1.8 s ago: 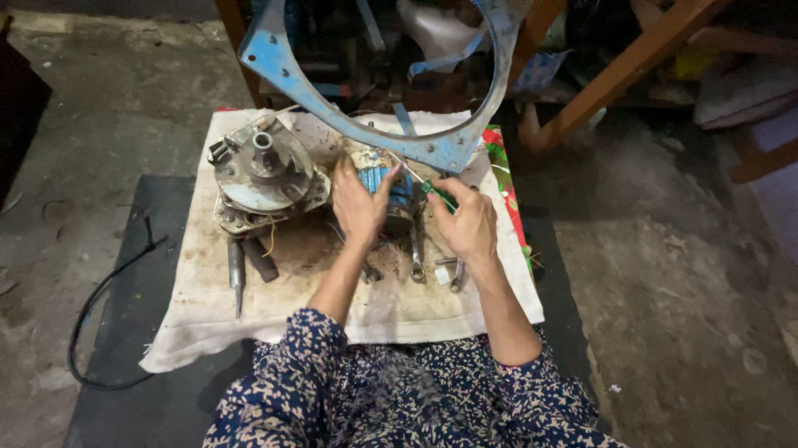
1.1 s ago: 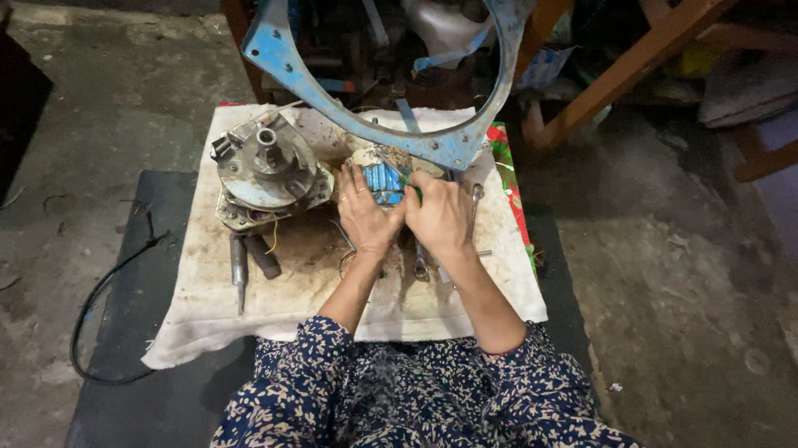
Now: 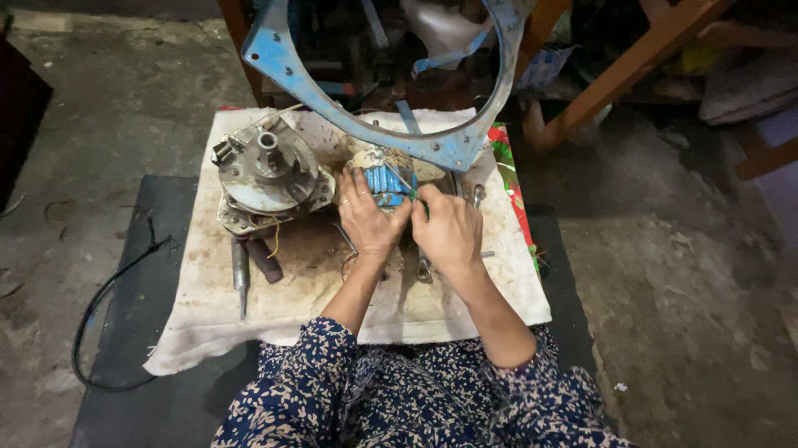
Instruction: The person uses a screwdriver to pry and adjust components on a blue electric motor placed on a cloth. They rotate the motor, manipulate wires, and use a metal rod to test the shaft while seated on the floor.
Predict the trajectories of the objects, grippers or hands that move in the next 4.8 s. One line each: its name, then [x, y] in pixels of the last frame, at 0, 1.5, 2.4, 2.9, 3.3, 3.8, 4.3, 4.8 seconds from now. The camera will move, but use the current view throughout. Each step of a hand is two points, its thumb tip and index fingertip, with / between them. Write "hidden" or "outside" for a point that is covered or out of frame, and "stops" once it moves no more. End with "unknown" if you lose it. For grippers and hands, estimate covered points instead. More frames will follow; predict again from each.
green-handled screwdriver: [413, 193] [408, 183] [425, 175] [403, 180] [402, 178] [394, 174] [410, 177] [400, 199]
right hand: [416, 202]/[422, 197] [413, 187]/[418, 180] [428, 180]/[434, 174] [401, 183]/[405, 178] [404, 184]/[410, 181] [398, 182]/[406, 179] [407, 179]/[411, 173] [406, 185]/[410, 180]

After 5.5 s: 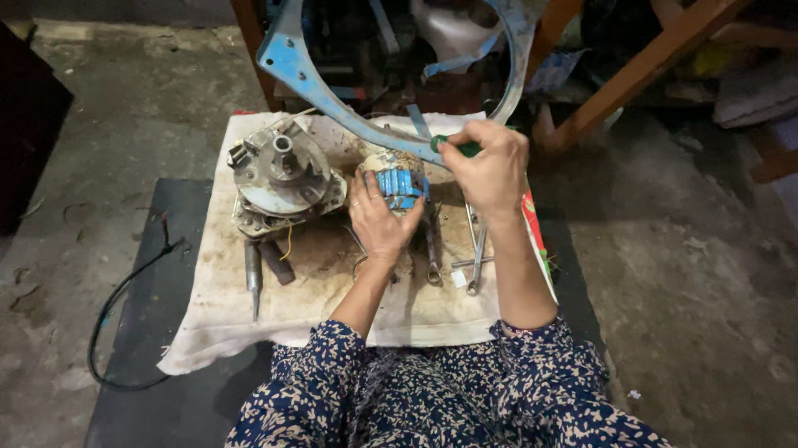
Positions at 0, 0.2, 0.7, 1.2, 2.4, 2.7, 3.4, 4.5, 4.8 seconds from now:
green-handled screwdriver: [440, 144] [414, 164] [421, 155] [430, 144] [455, 170] [461, 165] [422, 162] [441, 160] [444, 151]
left hand: [419, 199]/[366, 172] [420, 200]/[367, 172] [419, 199]/[366, 170] [420, 199]/[367, 171] [402, 234]/[352, 197] [404, 239]/[349, 199] [390, 238]/[349, 196] [392, 240]/[353, 204] [389, 240]/[353, 204]
right hand: [441, 148]/[452, 143] [402, 166]/[413, 158] [418, 156]/[430, 156] [439, 164]/[446, 156] [461, 182]/[484, 161] [472, 153]/[492, 145] [437, 166]/[439, 154] [437, 162]/[445, 147] [449, 132]/[466, 109]

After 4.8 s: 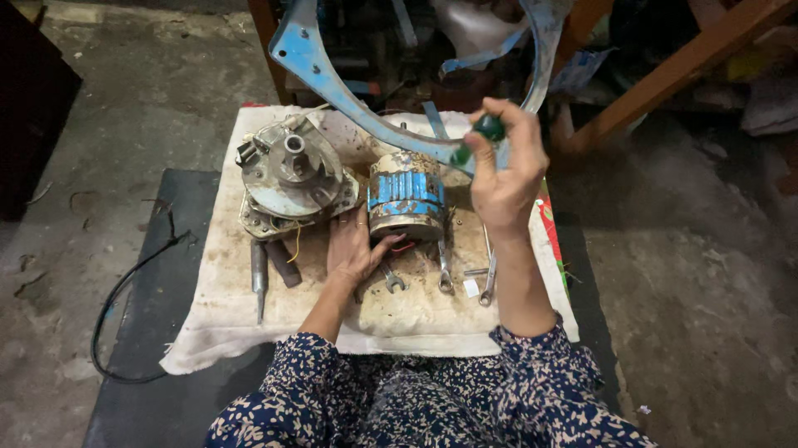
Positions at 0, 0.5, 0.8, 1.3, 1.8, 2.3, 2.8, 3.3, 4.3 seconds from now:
green-handled screwdriver: [463, 154] [429, 144] [435, 132] [451, 119] [439, 136] [424, 143] [438, 135] [446, 130] [440, 146]
right hand: [468, 134]/[488, 111] [448, 122]/[460, 98] [444, 101]/[459, 74] [452, 111]/[484, 86] [440, 134]/[459, 115] [430, 141]/[441, 121] [445, 134]/[459, 112] [457, 143]/[474, 127] [446, 148]/[455, 134]

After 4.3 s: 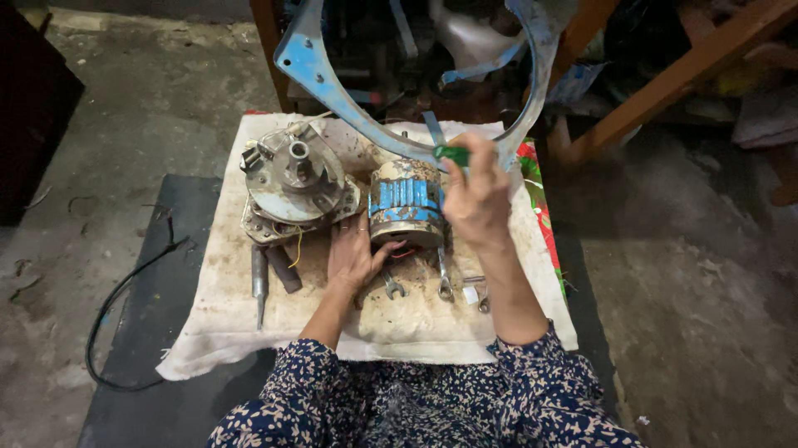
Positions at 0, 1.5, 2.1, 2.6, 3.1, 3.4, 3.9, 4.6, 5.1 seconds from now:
green-handled screwdriver: [441, 153] [464, 149] [447, 160] [452, 154] [466, 150] [434, 158] [455, 151] [438, 159] [497, 162]
right hand: [447, 155]/[456, 142] [472, 158]/[484, 147] [454, 158]/[464, 145] [457, 156]/[465, 144] [475, 161]/[486, 151] [438, 165]/[453, 154] [463, 150]/[480, 152] [434, 153]/[444, 158] [496, 184]/[509, 191]

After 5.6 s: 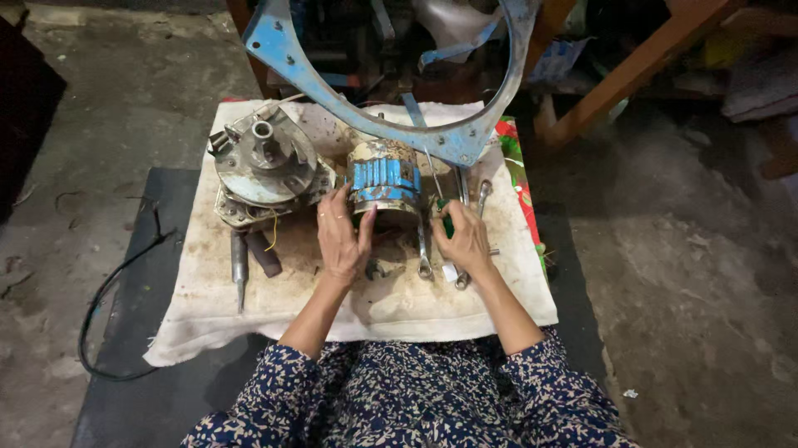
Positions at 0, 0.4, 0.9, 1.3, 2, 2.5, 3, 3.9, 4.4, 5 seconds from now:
green-handled screwdriver: [441, 203] [438, 200] [440, 203] [451, 201] [413, 217] [404, 223] [401, 221] [420, 233] [441, 206] [418, 125]
left hand: [370, 211]/[345, 187] [377, 170]/[340, 144] [364, 146]/[357, 138] [359, 146]/[353, 137] stops
right hand: [436, 220]/[446, 213] [432, 214]/[450, 201] [436, 216]/[452, 201] [451, 216]/[461, 206] [416, 232]/[419, 231] [404, 244]/[407, 241] [398, 249]/[398, 238] [419, 232]/[422, 224] [418, 200]/[427, 199] [394, 120]/[411, 115]

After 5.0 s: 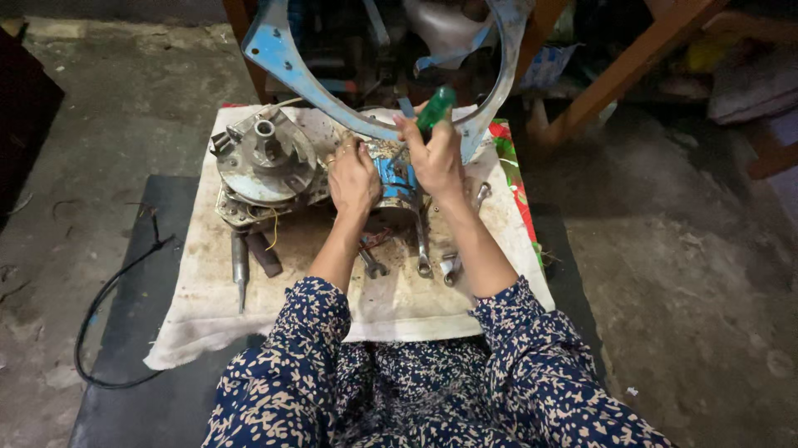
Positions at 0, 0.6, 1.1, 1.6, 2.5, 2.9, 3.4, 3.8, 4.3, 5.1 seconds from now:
green-handled screwdriver: [424, 122] [427, 118] [429, 116] [435, 123] [437, 124] [463, 129] [444, 127] [416, 122] [430, 118] [408, 121]
right hand: [402, 117]/[417, 113] [399, 140]/[402, 147] [400, 136]/[401, 142] [405, 145]/[406, 152] [409, 145]/[407, 153] [429, 143]/[425, 148] [412, 144]/[410, 149] [401, 155]/[404, 164] [401, 133]/[399, 139] [388, 138]/[394, 139]

